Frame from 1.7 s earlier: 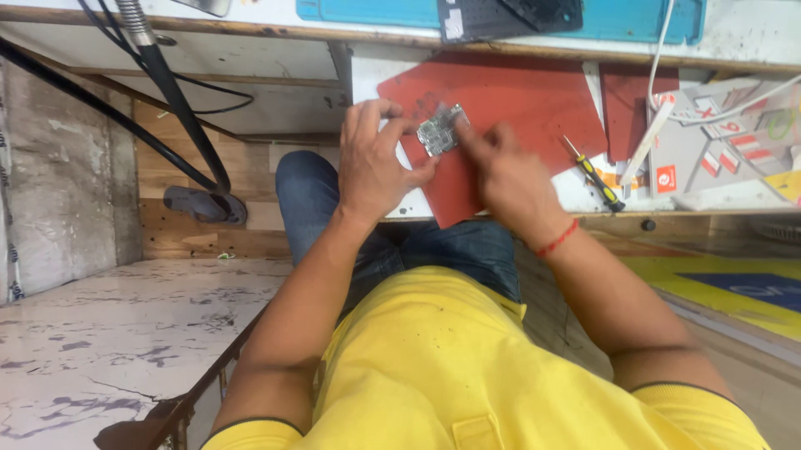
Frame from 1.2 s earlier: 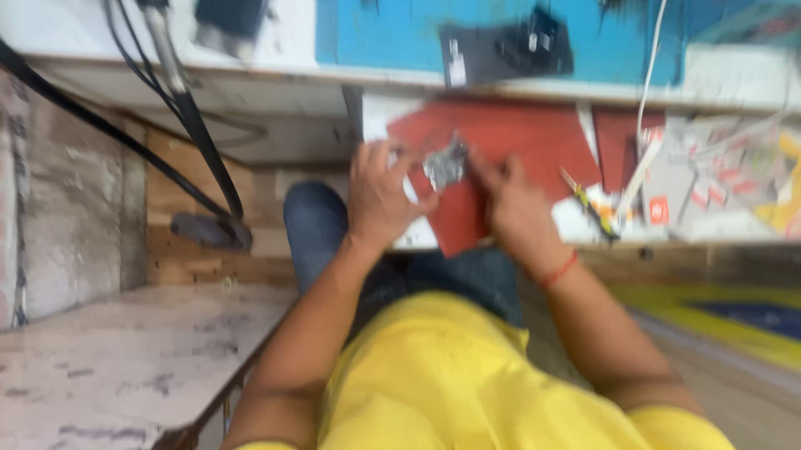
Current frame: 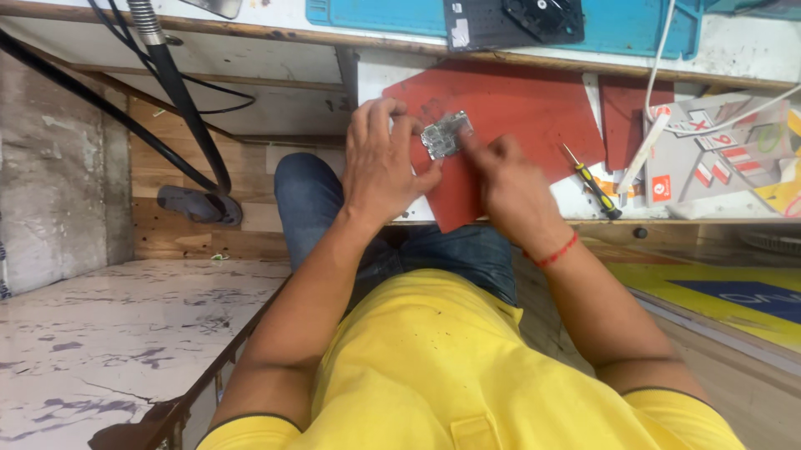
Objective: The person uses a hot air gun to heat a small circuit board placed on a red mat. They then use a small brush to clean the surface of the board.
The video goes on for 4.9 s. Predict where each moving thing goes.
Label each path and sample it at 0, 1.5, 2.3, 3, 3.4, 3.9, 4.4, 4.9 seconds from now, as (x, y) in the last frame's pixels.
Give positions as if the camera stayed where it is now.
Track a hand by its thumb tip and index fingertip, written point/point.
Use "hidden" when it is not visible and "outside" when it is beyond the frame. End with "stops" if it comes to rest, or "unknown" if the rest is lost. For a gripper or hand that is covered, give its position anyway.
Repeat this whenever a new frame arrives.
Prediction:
small cleaning brush: (461, 132) (442, 144) (469, 115) (462, 126) (437, 153) (446, 151) (440, 169) (450, 165)
left hand: (434, 163)/(418, 129) (432, 163)/(418, 130) (435, 161)/(422, 125) (433, 158)/(421, 124) (431, 155)/(419, 116) (434, 164)/(426, 124) (433, 180)/(419, 145) (433, 181)/(420, 147)
right hand: (492, 176)/(464, 134) (481, 177)/(448, 140) (498, 163)/(473, 123) (495, 169)/(465, 128) (481, 176)/(439, 138) (486, 191)/(453, 152) stops

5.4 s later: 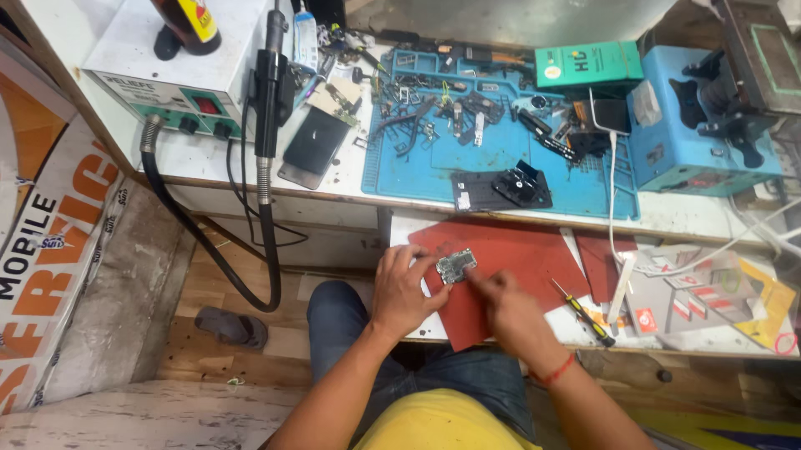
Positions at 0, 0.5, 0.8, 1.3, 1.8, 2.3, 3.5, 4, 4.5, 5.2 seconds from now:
small cleaning brush: (469, 271) (471, 266) (467, 259) (471, 258) (473, 251) (469, 244) (468, 240) (465, 258) (470, 259) (469, 252)
left hand: (444, 293)/(434, 264) (445, 291)/(434, 264) (447, 293)/(436, 266) (448, 290)/(436, 266) (445, 291)/(435, 262) (446, 285)/(435, 260) (443, 283)/(433, 256) (441, 280)/(432, 254) stops
right hand: (491, 313)/(466, 279) (492, 308)/(466, 273) (491, 306)/(468, 272) (496, 303)/(473, 270) (494, 296)/(474, 264) (492, 291)/(470, 259) (492, 290)/(469, 257) (492, 293)/(467, 257) (499, 292)/(477, 257) (492, 286)/(469, 249)

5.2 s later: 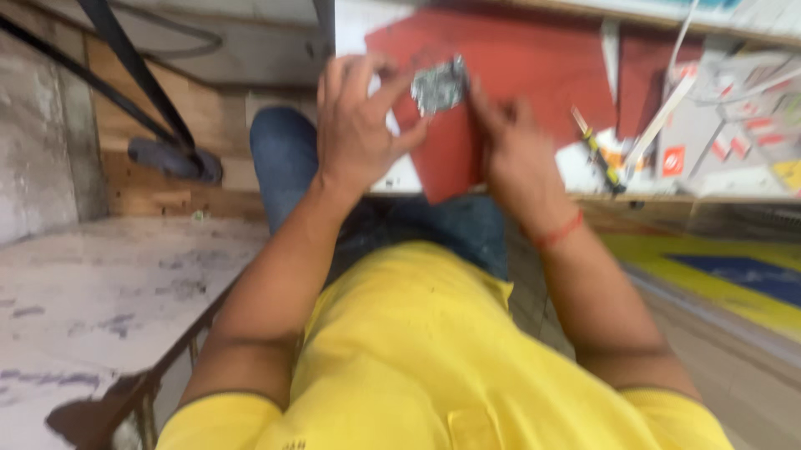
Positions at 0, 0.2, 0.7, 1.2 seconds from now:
small cleaning brush: (464, 75) (455, 90) (432, 105) (438, 99)
right hand: (492, 126)/(465, 70) (488, 129)/(465, 75) (476, 140)/(447, 97) (479, 135)/(449, 99)

